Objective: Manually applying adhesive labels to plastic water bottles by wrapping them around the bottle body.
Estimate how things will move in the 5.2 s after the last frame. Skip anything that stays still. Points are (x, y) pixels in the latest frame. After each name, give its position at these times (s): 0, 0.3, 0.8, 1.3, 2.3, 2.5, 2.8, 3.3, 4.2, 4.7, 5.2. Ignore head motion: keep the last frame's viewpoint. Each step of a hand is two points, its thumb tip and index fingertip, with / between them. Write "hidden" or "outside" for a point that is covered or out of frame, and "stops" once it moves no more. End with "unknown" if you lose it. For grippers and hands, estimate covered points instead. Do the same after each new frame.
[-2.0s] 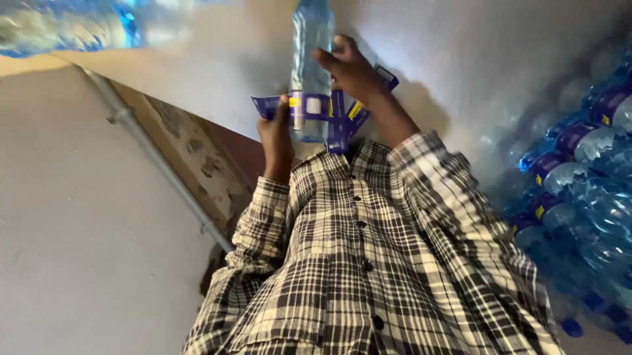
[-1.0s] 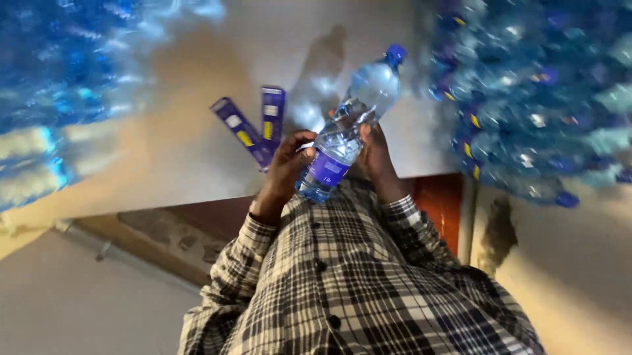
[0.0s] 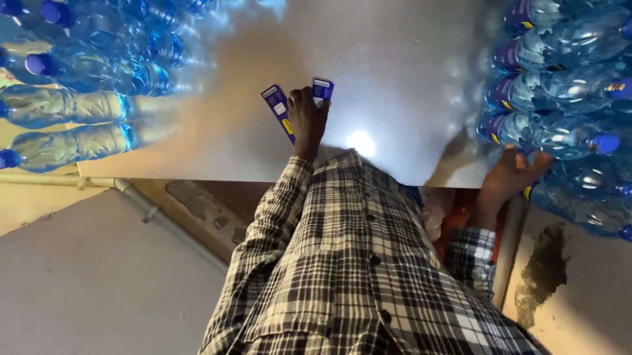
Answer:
clear blue water bottle: hidden hidden hidden hidden hidden hidden hidden hidden hidden (184, 14) (261, 100)
purple adhesive label: (321, 94) (311, 113) (359, 98) (375, 113) (333, 134) (325, 125) (307, 128) (242, 36) (209, 56) (321, 79) (305, 114)
left hand: (326, 102)/(312, 95) (314, 94)/(306, 83) (358, 107)/(355, 107) (378, 112)/(370, 104) (363, 125)/(365, 119) (348, 119)/(349, 118) (223, 102)/(233, 104) (240, 102)/(243, 106) (283, 103)/(245, 92) (214, 11)/(170, 21) (290, 99)/(270, 108)
right hand: (514, 142)/(543, 148) (450, 142)/(470, 136) (359, 102)/(365, 105) (380, 112)/(376, 121) (381, 134)/(374, 121) (365, 123)/(363, 120) (358, 106)/(353, 103) (268, 128)/(276, 83) (284, 95)/(286, 76) (363, 92)/(364, 87) (339, 102)/(340, 102)

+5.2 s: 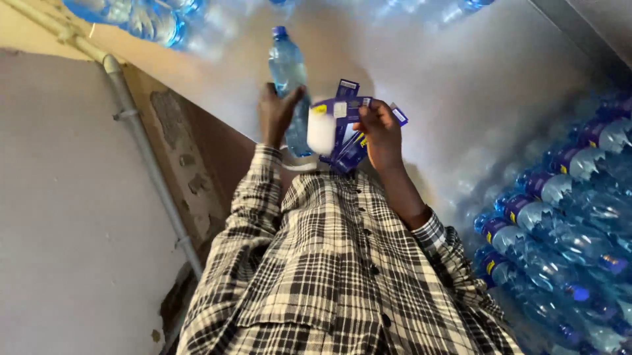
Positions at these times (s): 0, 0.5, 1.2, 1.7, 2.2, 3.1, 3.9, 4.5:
clear blue water bottle: (291, 87) (333, 76) (333, 76) (333, 76) (333, 76) (316, 75) (446, 108) (492, 197)
purple adhesive label: (324, 110) (311, 99) (329, 113) (330, 113) (332, 118) (312, 112) (389, 144) (395, 201)
left hand: (309, 88)/(281, 88) (317, 105)/(310, 96) (317, 107)/(316, 103) (317, 106)/(318, 101) (319, 109)/(320, 103) (302, 104)/(310, 107) (369, 125)/(372, 110) (408, 165)/(413, 162)
right hand: (362, 111)/(361, 110) (346, 118)/(352, 111) (374, 101)/(372, 113) (378, 100)/(372, 107) (370, 103)/(368, 109) (324, 105)/(331, 105) (457, 85)/(413, 59) (504, 214)/(468, 141)

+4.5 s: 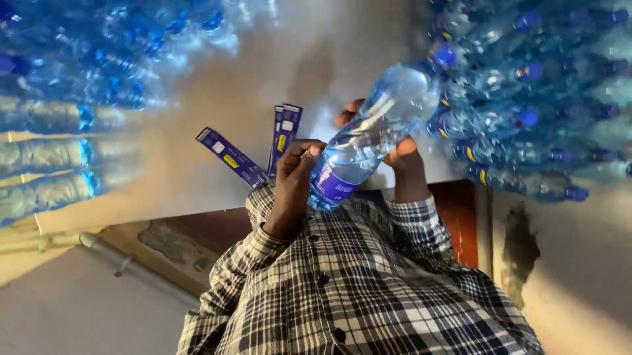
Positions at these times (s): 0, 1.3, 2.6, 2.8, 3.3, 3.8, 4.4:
clear blue water bottle: (375, 128) (475, 150) stops
purple adhesive label: (333, 184) (438, 148) stops
purple adhesive label: hidden (282, 140) (289, 145) (286, 121) (278, 123) (283, 106) (224, 153)
white label backing paper: hidden hidden hidden hidden (256, 116) (244, 217) hidden
left hand: (314, 149)/(324, 145) (270, 144)/(266, 140) (296, 110)/(298, 101) (279, 102)/(273, 98) (256, 115)/(255, 118) (233, 207)/(211, 200) (237, 139)/(238, 138)
right hand: (421, 137)/(354, 102) (449, 179)/(460, 189) (304, 106)/(303, 103) (305, 102)/(302, 96) (292, 111)/(295, 114) (303, 106)/(306, 102) (266, 125)/(259, 124)

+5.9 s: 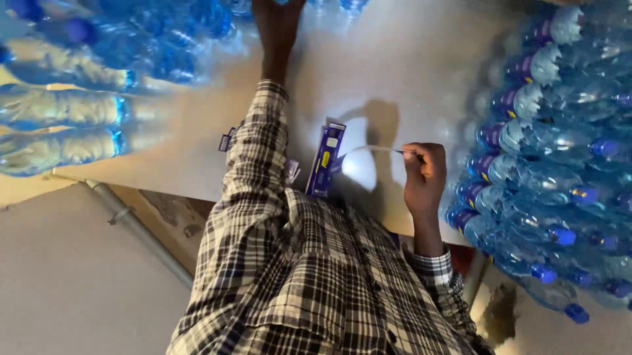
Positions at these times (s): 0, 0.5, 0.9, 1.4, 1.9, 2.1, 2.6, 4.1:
clear blue water bottle: hidden (289, 95) (286, 123) (286, 123) (286, 123) (286, 123) (288, 124) (400, 158)
purple adhesive label: (360, 149) (309, 129) (289, 134) (295, 147) (300, 145) (302, 145) (293, 142) (362, 183)
left hand: (301, 7)/outside (307, 97)/(285, 94) (305, 133)/(292, 121) (282, 136)/(283, 138) (287, 136)/(288, 137) (288, 134)/(289, 132) (281, 126)/(290, 133) (350, 154)/(354, 150)
right hand: (409, 151)/(404, 148) (354, 124)/(357, 122) (341, 124)/(343, 124) (344, 131)/(344, 133) (350, 128)/(350, 130) (347, 128)/(348, 128) (324, 120)/(319, 114) (401, 150)/(383, 123)

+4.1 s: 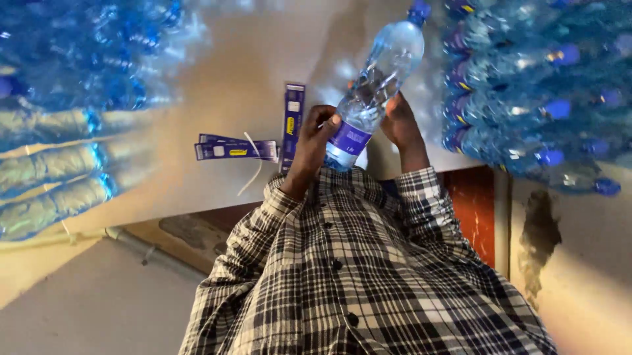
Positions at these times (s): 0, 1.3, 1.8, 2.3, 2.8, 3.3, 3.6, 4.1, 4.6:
clear blue water bottle: (380, 89) (436, 188) stops
purple adhesive label: (350, 138) hidden (457, 204) stops
purple adhesive label: hidden (269, 124) (259, 118) (272, 116) (332, 110) (365, 95) (309, 111) (300, 129) (289, 98)
white label backing paper: hidden hidden hidden hidden (307, 102) (301, 114) (297, 121) (289, 134) outside
left hand: (335, 115)/(340, 113) (262, 107)/(260, 104) (257, 96)/(251, 95) (281, 128)/(274, 104) (298, 97)/(296, 104) (254, 164)/(238, 141) (340, 139)/(339, 131) (274, 121)/(280, 123) outside
right hand: (385, 96)/(363, 75) (473, 164)/(500, 170) (347, 141)/(356, 123) (274, 118)/(278, 111) (351, 112)/(348, 108) (366, 119)/(363, 111) (352, 130)/(341, 121) (325, 113)/(324, 112) (313, 91)/(312, 93)

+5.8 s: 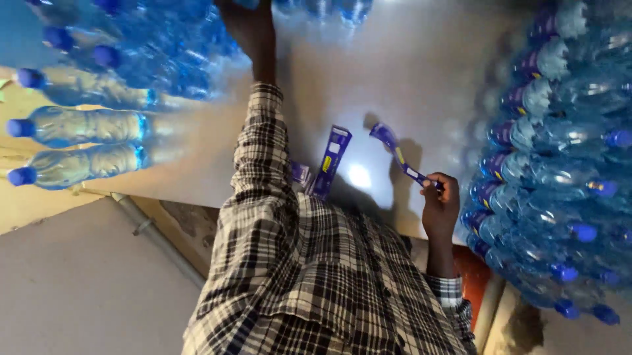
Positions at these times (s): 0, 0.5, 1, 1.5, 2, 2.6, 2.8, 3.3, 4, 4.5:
clear blue water bottle: hidden (343, 94) (403, 125) (403, 125) (403, 125) (392, 127) (386, 119) (379, 115) (428, 147) (472, 177)
purple adhesive label: (399, 158) (353, 148) (362, 152) (368, 157) (370, 161) (358, 155) (356, 150) (348, 145) (386, 181) (410, 202)
left hand: outside (358, 102)/(331, 93) (361, 145)/(351, 134) (362, 148)/(356, 145) (368, 150)/(364, 144) (358, 145)/(356, 145) (349, 137)/(349, 140) (344, 132)/(343, 139) (383, 150)/(382, 159) (424, 167)/(418, 172)
right hand: (430, 179)/(432, 176) (402, 151)/(405, 143) (399, 166)/(397, 165) (412, 167)/(405, 170) (412, 170)/(406, 174) (389, 159)/(386, 159) (389, 146)/(385, 142) (386, 146)/(386, 135) (433, 171)/(395, 140) (477, 197)/(451, 153)

